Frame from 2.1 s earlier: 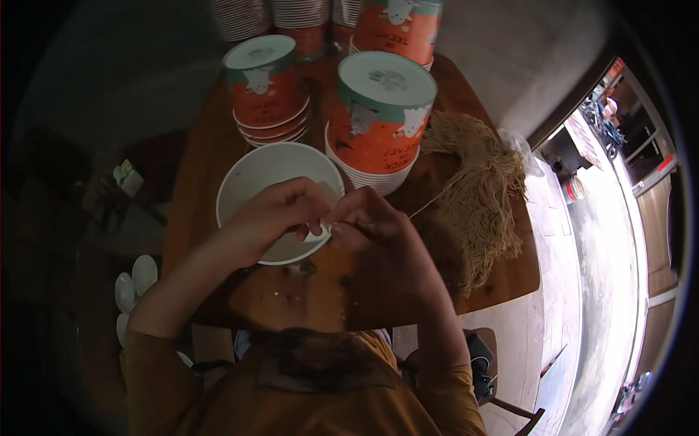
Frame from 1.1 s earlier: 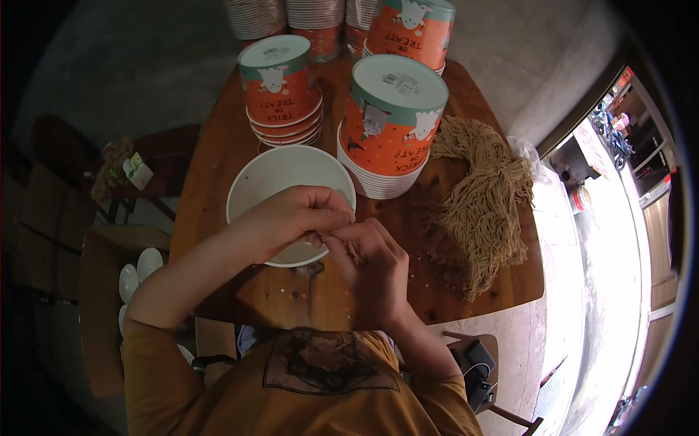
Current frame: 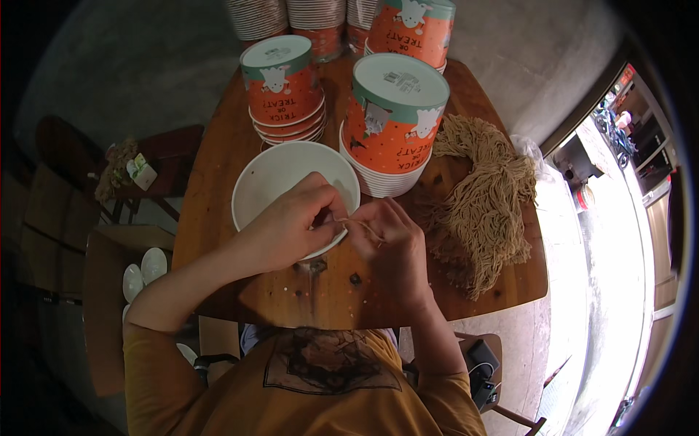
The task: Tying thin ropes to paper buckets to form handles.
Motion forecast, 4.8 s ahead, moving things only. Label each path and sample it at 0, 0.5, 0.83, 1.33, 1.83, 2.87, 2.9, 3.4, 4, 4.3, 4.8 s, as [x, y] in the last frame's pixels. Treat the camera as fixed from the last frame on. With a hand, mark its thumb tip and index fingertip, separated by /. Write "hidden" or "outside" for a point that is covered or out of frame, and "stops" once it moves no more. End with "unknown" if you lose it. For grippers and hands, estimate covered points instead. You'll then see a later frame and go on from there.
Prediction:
thin tan rope: [356, 222] [345, 232] [342, 227] [358, 223] [358, 226] [358, 227] [359, 229] [359, 230] [355, 231] [348, 232] [356, 238]
left hand: [334, 227]/[338, 216] [332, 225]/[325, 220] [333, 224]/[331, 211] [343, 226]/[344, 195] [344, 225]/[341, 194] [344, 225]/[342, 200] [343, 225]/[342, 200] [345, 227]/[343, 202] [343, 239]/[348, 211] [328, 232]/[332, 227] [327, 231]/[331, 228]
right hand: [350, 226]/[359, 219] [343, 231]/[351, 231] [341, 235]/[351, 232] [362, 229]/[368, 219] [364, 232]/[362, 215] [362, 232]/[367, 220] [360, 233]/[365, 221] [359, 233]/[363, 224] [362, 229]/[366, 226] [359, 237]/[362, 230] [353, 252]/[363, 229]

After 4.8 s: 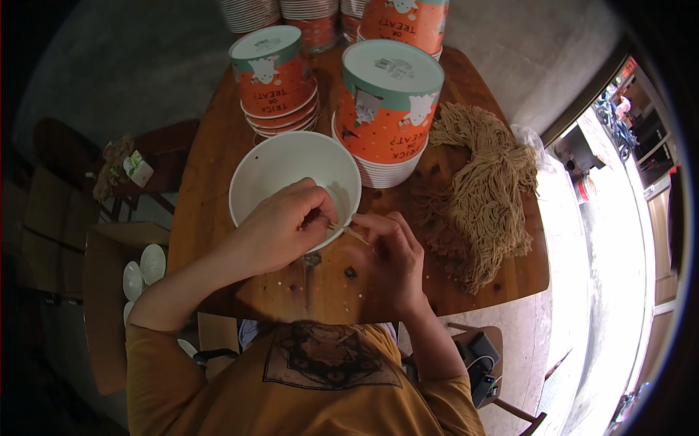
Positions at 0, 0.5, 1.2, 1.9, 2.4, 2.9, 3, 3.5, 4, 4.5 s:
orange paper bucket with white interior: [295, 193] [297, 192] [298, 191] [298, 192] [299, 191] [301, 190] [302, 190] [294, 189] [307, 199] [310, 194]
thin tan rope: [351, 231] [341, 227] [349, 232] [352, 234] [353, 235] [343, 234] [343, 237] [352, 220] [288, 220] [296, 196]
left hand: [320, 224]/[325, 221] [323, 225]/[327, 221] [326, 222]/[328, 218] [342, 233]/[337, 223] [335, 224]/[329, 222] [331, 224]/[330, 221] [328, 224]/[329, 221] [305, 256]/[308, 238] [279, 238]/[274, 230] [274, 232]/[272, 226]
right hand: [348, 246]/[358, 222] [350, 239]/[355, 228] [359, 241]/[367, 239] [362, 244]/[365, 240] [363, 246]/[366, 240] [349, 237]/[358, 236] [347, 241]/[357, 242] [368, 225]/[367, 218] [300, 216]/[306, 212] [313, 196]/[321, 193]

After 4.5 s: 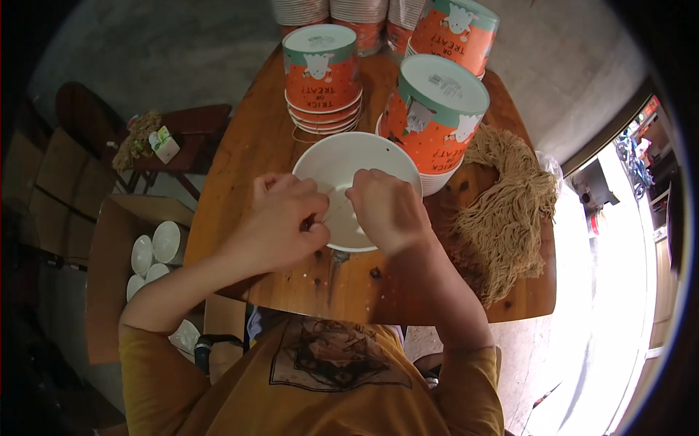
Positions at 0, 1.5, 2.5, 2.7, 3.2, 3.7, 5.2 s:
orange paper bucket with white interior: [354, 192] [318, 195] stops
thin tan rope: [337, 192] [358, 180] [359, 177] [365, 176] [367, 176] [358, 176] [357, 196]
left hand: [312, 224]/[311, 218] [288, 189]/[290, 167] [360, 224]/[368, 208] [361, 228]/[372, 208] [360, 219]/[364, 208] [341, 223]/[344, 219] [347, 195]/[352, 186]
right hand: [353, 194]/[360, 192] [450, 168]/[434, 163] [389, 222]/[393, 198] [374, 233]/[377, 216] [378, 238]/[386, 233] [360, 241]/[366, 236] [356, 215]/[360, 209]

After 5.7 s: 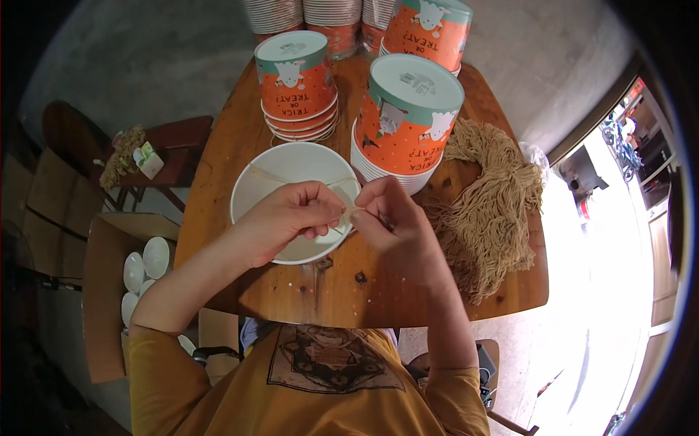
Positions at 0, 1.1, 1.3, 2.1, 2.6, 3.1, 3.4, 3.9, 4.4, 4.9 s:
thin tan rope: [343, 201] [355, 209] [358, 218] [348, 227] [340, 234] [351, 233] [358, 234] [352, 227] [352, 226] [346, 229]
left hand: [339, 211]/[340, 212] [355, 223]/[354, 230] [351, 221]/[352, 228] [353, 225]/[353, 233] [351, 222]/[353, 232] [349, 228]/[349, 230] [351, 230]/[352, 226] [346, 237]/[357, 219] [339, 234]/[352, 221] [338, 228]/[336, 222]
right hand: [356, 213]/[364, 206] [366, 235]/[375, 229] [364, 233]/[369, 230] [351, 243]/[358, 239] [343, 252]/[346, 243] [359, 243]/[358, 233] [358, 240]/[365, 229] [354, 237]/[364, 231] [354, 236]/[364, 231] [350, 241]/[359, 237]

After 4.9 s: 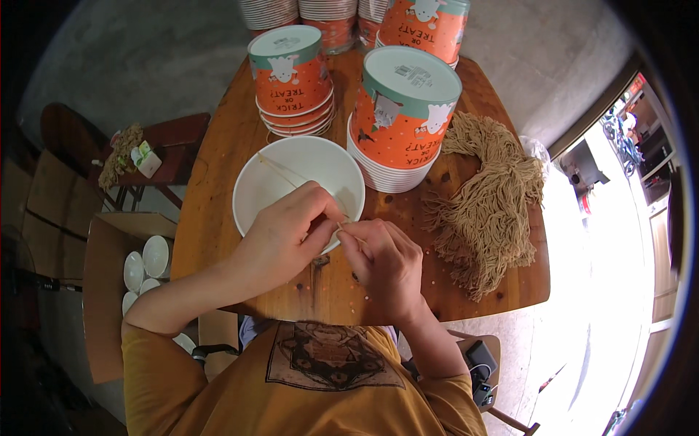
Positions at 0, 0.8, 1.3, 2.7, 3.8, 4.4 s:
left hand: [332, 225]/[330, 218] [332, 227]/[335, 195] [337, 223]/[335, 188] [339, 232]/[340, 196] stops
right hand: [345, 237]/[354, 234] [349, 232]/[358, 228] [353, 229]/[362, 219] [356, 236]/[367, 224] stops

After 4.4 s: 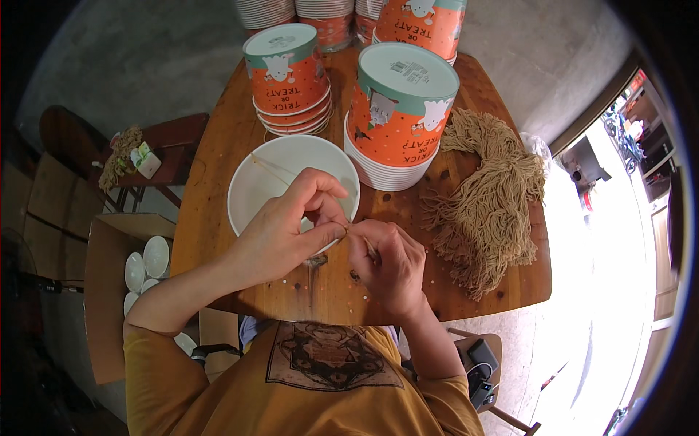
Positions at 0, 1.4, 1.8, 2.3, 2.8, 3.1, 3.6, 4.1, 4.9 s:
orange paper bucket with white interior: [294, 196] [296, 196] [297, 195] [295, 197] [311, 190] [310, 196] [305, 202] [338, 228] [339, 220]
thin tan rope: [346, 229] [354, 223] [355, 224] [342, 219] [344, 200] [342, 203] [329, 203] [311, 240] [374, 184]
left hand: [337, 230]/[338, 198] [337, 231]/[331, 224] [337, 230]/[331, 223] [323, 228]/[319, 224] [316, 221]/[312, 216] [316, 231]/[311, 225] [314, 257]/[307, 243] [284, 260]/[281, 255] [304, 239]/[296, 234]
right hand: [352, 237]/[360, 228] [369, 231]/[376, 224] [351, 236]/[365, 218] [354, 241]/[358, 234] [358, 252]/[365, 253] [354, 253]/[359, 246] [365, 252]/[363, 245] [323, 230]/[327, 222] [324, 218]/[330, 212]

